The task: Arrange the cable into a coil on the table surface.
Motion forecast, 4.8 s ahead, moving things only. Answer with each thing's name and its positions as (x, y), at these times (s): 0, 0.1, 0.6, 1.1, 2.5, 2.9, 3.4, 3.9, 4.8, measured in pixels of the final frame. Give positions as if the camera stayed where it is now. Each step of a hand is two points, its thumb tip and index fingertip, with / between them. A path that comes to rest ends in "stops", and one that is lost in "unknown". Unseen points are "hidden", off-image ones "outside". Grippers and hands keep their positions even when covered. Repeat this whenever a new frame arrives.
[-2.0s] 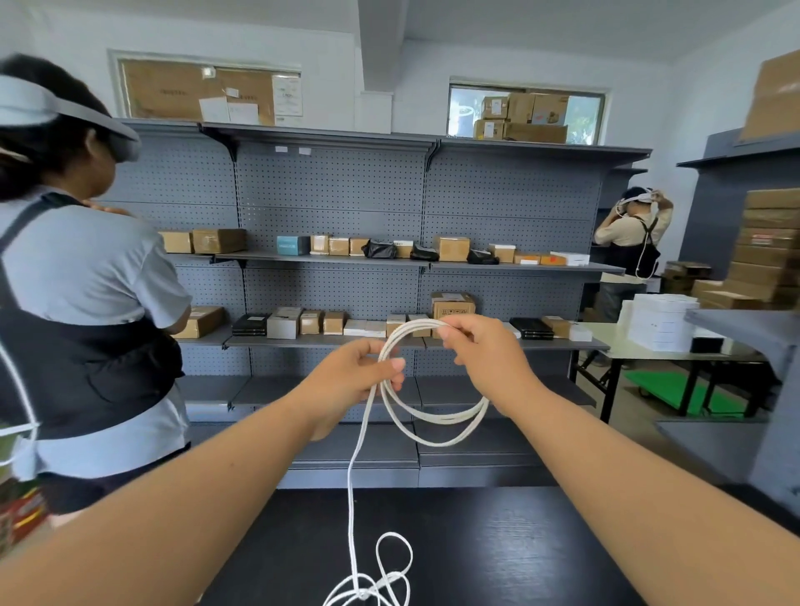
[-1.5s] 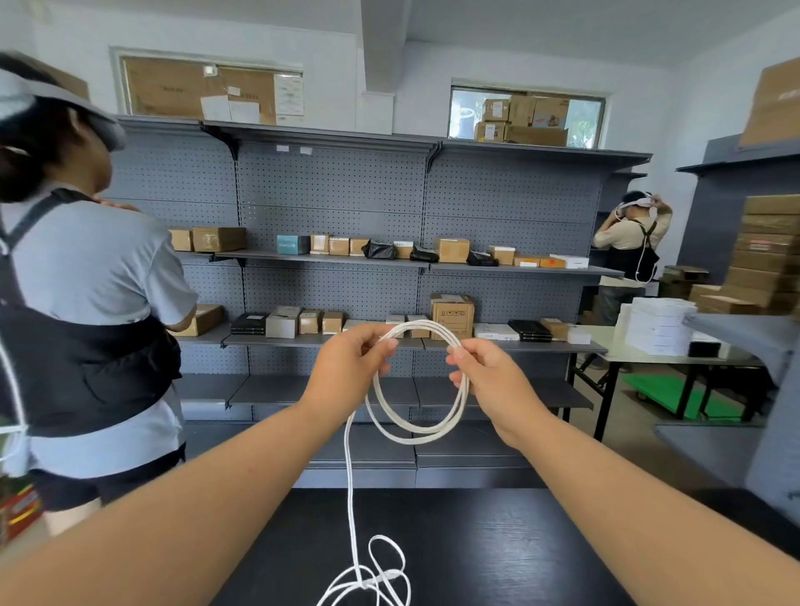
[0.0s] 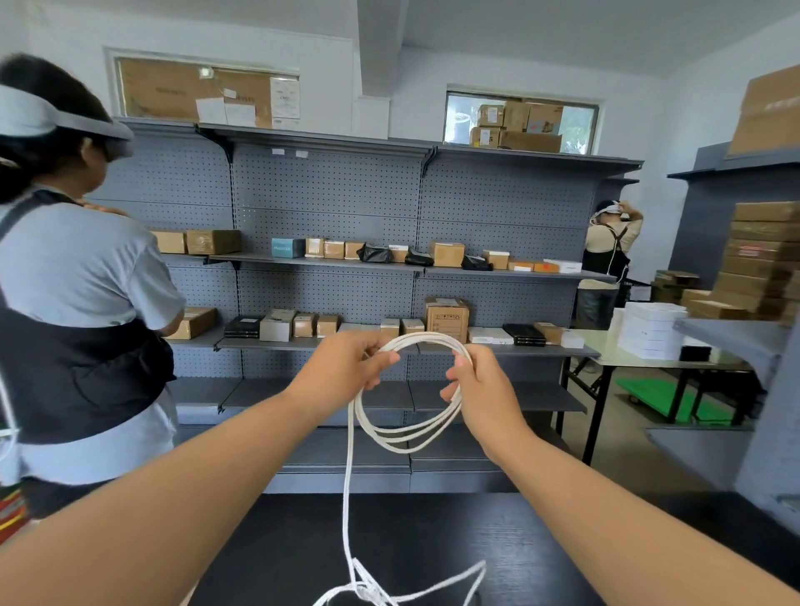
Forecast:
white cable: (398, 432) (397, 431) (389, 450) (397, 463) (411, 440) (409, 445) (396, 486) (395, 579) outside
left hand: (395, 352)/(395, 363) (395, 351)/(390, 360) (405, 366)/(394, 375) (401, 413)/(400, 405) (392, 369)/(400, 368) (398, 353)/(407, 354) (409, 380)/(409, 387) (388, 486)/(395, 490) (371, 601)/outside
right hand: (462, 349)/(450, 346) (451, 354)/(442, 341) (431, 366)/(434, 372) (453, 367)/(453, 381) (446, 345)/(439, 353) (463, 360)/(451, 363) (429, 374)/(428, 378) (445, 459)/(437, 466) (406, 600)/outside

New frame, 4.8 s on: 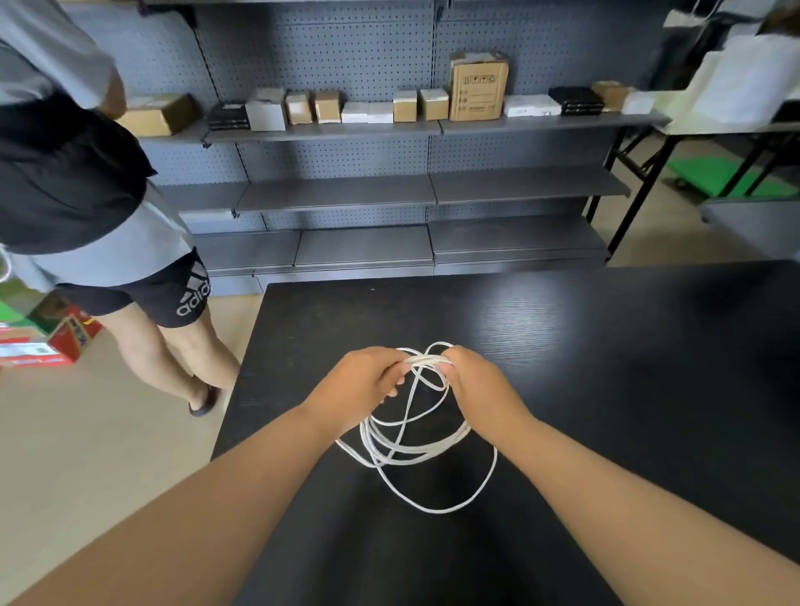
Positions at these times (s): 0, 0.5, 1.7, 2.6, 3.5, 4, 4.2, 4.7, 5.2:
white cable: (412, 447) (432, 406) (434, 419) (425, 432) (439, 415) (435, 406) (437, 415) (440, 409) (450, 402)
left hand: (404, 360)/(408, 378) (412, 346)/(392, 330) (422, 346)/(423, 365) (424, 341)/(413, 359) (433, 361)/(423, 366) (405, 324)/(398, 336) (422, 328)/(412, 333) (422, 351)/(414, 353) (430, 326)/(431, 329)
right hand: (440, 358)/(443, 371) (492, 324)/(479, 336) (460, 328)/(460, 338) (442, 346)/(438, 330) (507, 317)/(498, 323) (487, 336)/(483, 336) (465, 339)/(464, 316) (478, 319)/(479, 330) (520, 309)/(512, 323)

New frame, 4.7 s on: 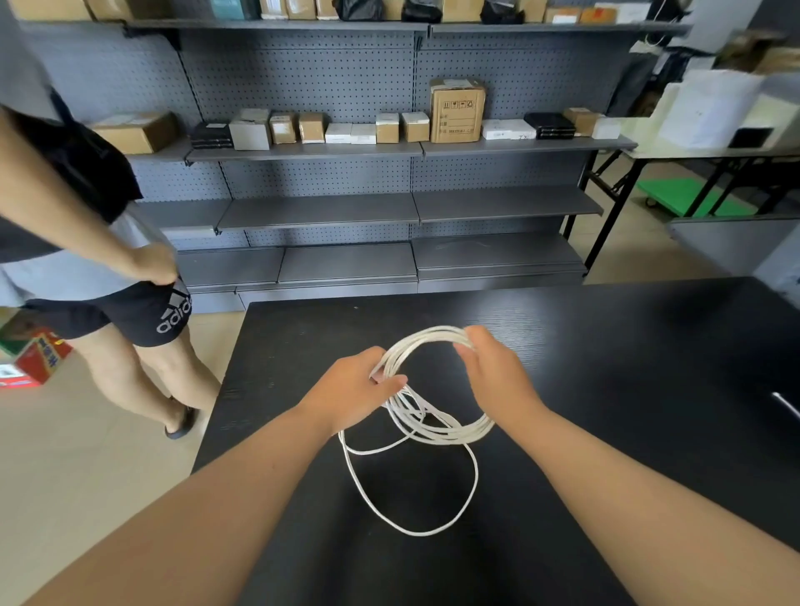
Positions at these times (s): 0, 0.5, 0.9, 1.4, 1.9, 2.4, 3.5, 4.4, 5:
white cable: (421, 429) (430, 422) (414, 435) (401, 439) (409, 417) (403, 434) (410, 421) (412, 431) (403, 414)
left hand: (403, 371)/(395, 373) (410, 346)/(412, 349) (395, 336)/(392, 348) (406, 345)/(404, 343) (391, 355)/(397, 365) (387, 341)/(384, 345) (381, 327)/(386, 343) (401, 350)/(410, 365) (396, 328)/(391, 342)
right hand: (457, 339)/(459, 349) (497, 329)/(489, 343) (458, 347)/(460, 332) (435, 343)/(437, 346) (477, 326)/(471, 335) (443, 353)/(447, 333) (454, 345)/(448, 352) (450, 324)/(443, 337) (451, 340)/(452, 335)

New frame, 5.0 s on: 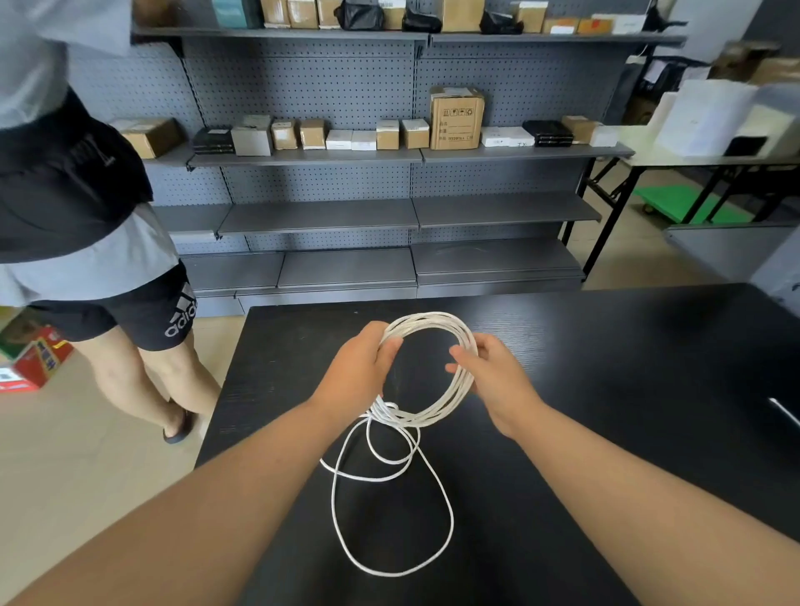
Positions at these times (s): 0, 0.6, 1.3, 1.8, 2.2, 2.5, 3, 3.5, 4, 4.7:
left hand: (397, 332)/(392, 346) (399, 376)/(397, 381) (388, 345)/(387, 351) (399, 340)/(382, 347) (405, 372)/(402, 371) (392, 334)/(399, 343) (388, 322)/(392, 331) (408, 346)/(404, 354) (392, 345)/(386, 362) (410, 350)/(396, 368)
right hand: (451, 345)/(452, 340) (441, 338)/(439, 346) (472, 330)/(460, 335) (437, 352)/(440, 340) (443, 330)/(446, 334) (464, 322)/(458, 335) (442, 348)/(444, 335) (432, 326)/(438, 329) (475, 327)/(465, 341) (438, 334)/(441, 330)

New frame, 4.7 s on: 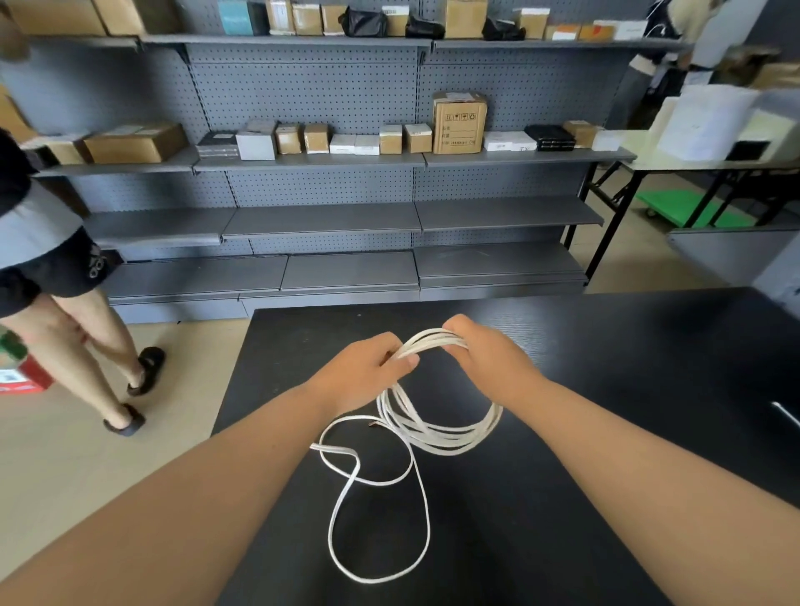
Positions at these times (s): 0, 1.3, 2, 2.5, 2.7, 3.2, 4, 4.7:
white cable: (408, 429) (414, 406) (414, 405) (416, 399) (408, 398) (406, 403) (402, 411) (394, 419)
left hand: (414, 352)/(400, 370) (410, 329)/(394, 358) (398, 316)/(387, 355) (401, 329)/(402, 342) (387, 314)/(387, 334) (402, 320)/(389, 338) (400, 333)/(403, 341) (412, 326)/(404, 332)
right hand: (441, 337)/(444, 333) (482, 304)/(474, 313) (488, 304)/(479, 313) (485, 318)/(475, 323) (455, 316)/(451, 316) (440, 319)/(441, 316) (442, 315)/(442, 325) (426, 332)/(424, 330)

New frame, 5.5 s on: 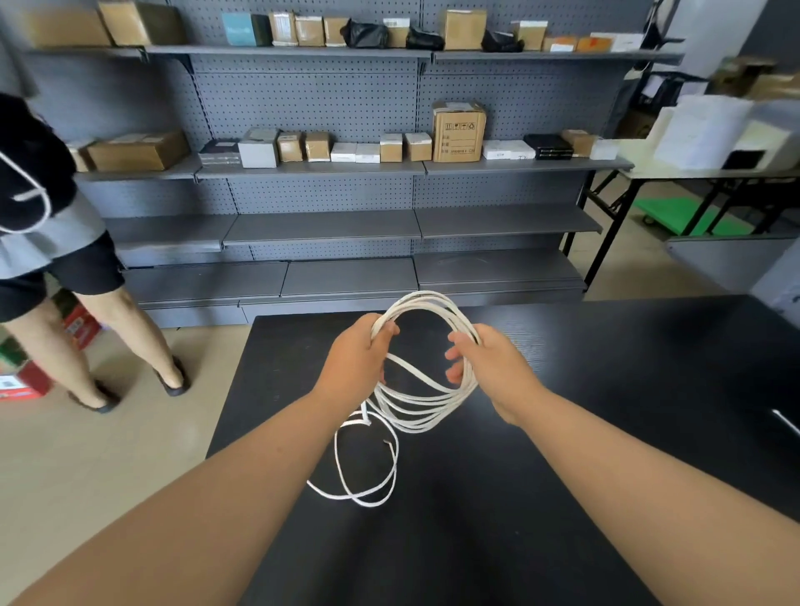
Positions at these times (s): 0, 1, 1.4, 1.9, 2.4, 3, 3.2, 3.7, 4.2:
white cable: (400, 406) (406, 423) (405, 428) (401, 436) (405, 427) (393, 412) (391, 407) (395, 409) (402, 407)
left hand: (386, 318)/(394, 330) (405, 330)/(411, 343) (405, 329)/(399, 348) (397, 323)/(400, 348) (404, 338)/(404, 356) (397, 304)/(388, 312) (399, 300)/(388, 306) (407, 324)/(398, 321) (398, 307)/(389, 314)
right hand: (455, 333)/(448, 338) (460, 315)/(454, 323) (434, 331)/(432, 320) (405, 377)/(423, 328) (443, 314)/(448, 321) (431, 338)/(441, 312) (429, 318)/(437, 295) (446, 301)/(439, 312) (454, 317)/(447, 328)

